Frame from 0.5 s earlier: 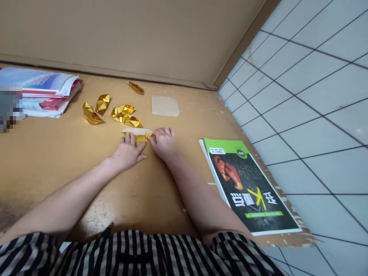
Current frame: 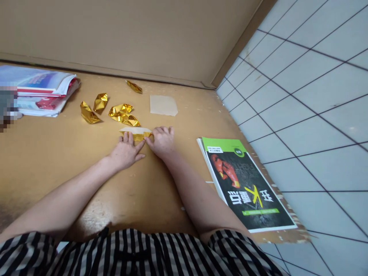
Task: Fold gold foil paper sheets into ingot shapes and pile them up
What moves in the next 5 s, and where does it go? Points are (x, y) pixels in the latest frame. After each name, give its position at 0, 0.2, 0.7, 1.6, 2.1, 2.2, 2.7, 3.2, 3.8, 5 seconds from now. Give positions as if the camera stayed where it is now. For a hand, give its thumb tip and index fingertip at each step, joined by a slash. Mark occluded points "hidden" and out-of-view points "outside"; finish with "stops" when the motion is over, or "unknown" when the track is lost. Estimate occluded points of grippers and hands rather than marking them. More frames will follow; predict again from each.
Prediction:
left hand: (143, 155)/(143, 139) (141, 150)/(139, 137) (127, 135)/(130, 136) (129, 136)/(130, 136) (128, 136)/(130, 134) (128, 137)/(130, 134) (128, 138)/(130, 133) (128, 138)/(130, 133) (129, 137)/(130, 133) (143, 150)/(146, 139)
right hand: (145, 136)/(149, 134) (145, 135)/(148, 134) (144, 137)/(145, 137) (144, 138)/(145, 139) (148, 139)/(143, 133) (148, 139)/(143, 133) (148, 142)/(142, 135) (147, 143)/(143, 139) stops

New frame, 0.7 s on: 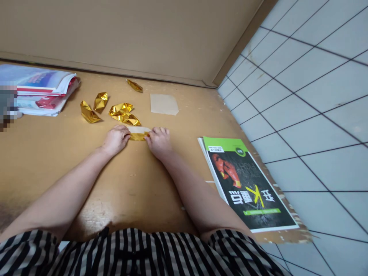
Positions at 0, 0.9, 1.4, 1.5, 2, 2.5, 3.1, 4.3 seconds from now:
left hand: (127, 135)/(131, 135) (129, 136)/(131, 135) (129, 136)/(131, 133) (129, 136)/(131, 133) (129, 137)/(131, 133) (129, 137)/(131, 133) (129, 137)/(131, 133) (144, 150)/(146, 139)
right hand: (144, 136)/(146, 137) (145, 137)/(146, 138) (149, 139)/(143, 132) stops

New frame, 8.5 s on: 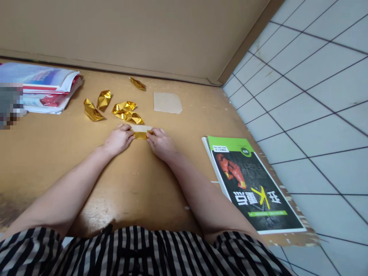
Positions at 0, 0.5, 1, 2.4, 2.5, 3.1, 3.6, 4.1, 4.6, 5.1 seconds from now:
left hand: (133, 136)/(133, 137) (132, 138)/(133, 139) (132, 138)/(134, 139) (133, 137)/(134, 131) (133, 136)/(133, 131) (124, 127)/(125, 126) (127, 128)/(127, 127) (129, 130)/(128, 127) (129, 130)/(130, 129) (132, 132)/(132, 132)

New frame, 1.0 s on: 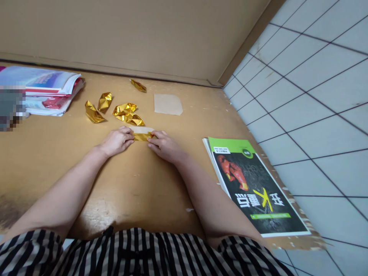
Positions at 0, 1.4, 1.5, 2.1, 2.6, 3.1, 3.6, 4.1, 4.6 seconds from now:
left hand: (132, 140)/(135, 141) (134, 139)/(134, 133) (133, 137)/(134, 133) (125, 128)/(126, 128) (127, 130)/(127, 128) (130, 132)/(128, 128) (130, 131)/(130, 131) (133, 133)/(132, 134) (133, 133)/(132, 130)
right hand: (147, 144)/(143, 142) (145, 138)/(143, 134) (145, 138)/(143, 135) (146, 139)/(143, 136) (145, 139)/(143, 135) (146, 138)/(143, 135) (148, 135)/(143, 134) (151, 134)/(148, 134) (151, 134)/(151, 129)

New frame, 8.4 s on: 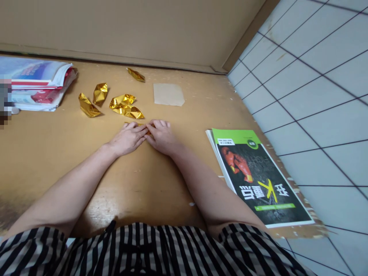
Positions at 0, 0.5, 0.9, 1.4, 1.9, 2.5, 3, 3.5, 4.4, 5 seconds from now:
left hand: (144, 137)/(150, 131) (142, 132)/(142, 133) (135, 126)/(133, 131) (133, 125)/(131, 130) (142, 135)/(144, 130) (147, 141)/(152, 131) (140, 132)/(138, 131) (136, 134)/(135, 130) (136, 133)/(134, 131) (129, 123)/(132, 121)
right hand: (144, 134)/(143, 127) (146, 132)/(147, 129) (147, 131)/(149, 130) (149, 130)/(150, 131) (148, 131)/(150, 131) (147, 133)/(142, 126) (146, 133)/(145, 129) (149, 134)/(149, 131) (149, 129)/(149, 132) (150, 125)/(151, 130)

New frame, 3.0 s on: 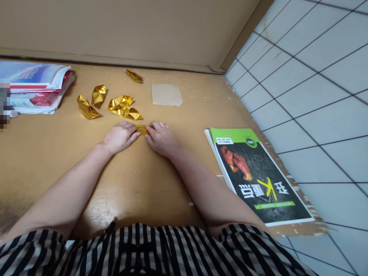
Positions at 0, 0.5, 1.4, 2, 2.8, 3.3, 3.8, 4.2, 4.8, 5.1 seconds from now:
left hand: (139, 133)/(137, 132) (135, 135)/(134, 131) (135, 133)/(133, 132) (128, 124)/(131, 122) (133, 127)/(136, 129) (140, 136)/(140, 132) (139, 137)/(138, 134) (135, 133)/(134, 135) (135, 132)/(131, 135) (146, 140)/(147, 134)
right hand: (145, 134)/(144, 129) (148, 135)/(148, 131) (147, 130)/(148, 132) (148, 126)/(149, 131) (148, 125)/(151, 126) (143, 133)/(141, 132) (147, 134)/(146, 135) (150, 130)/(148, 134) (152, 128)/(152, 130) (152, 128)/(152, 129)

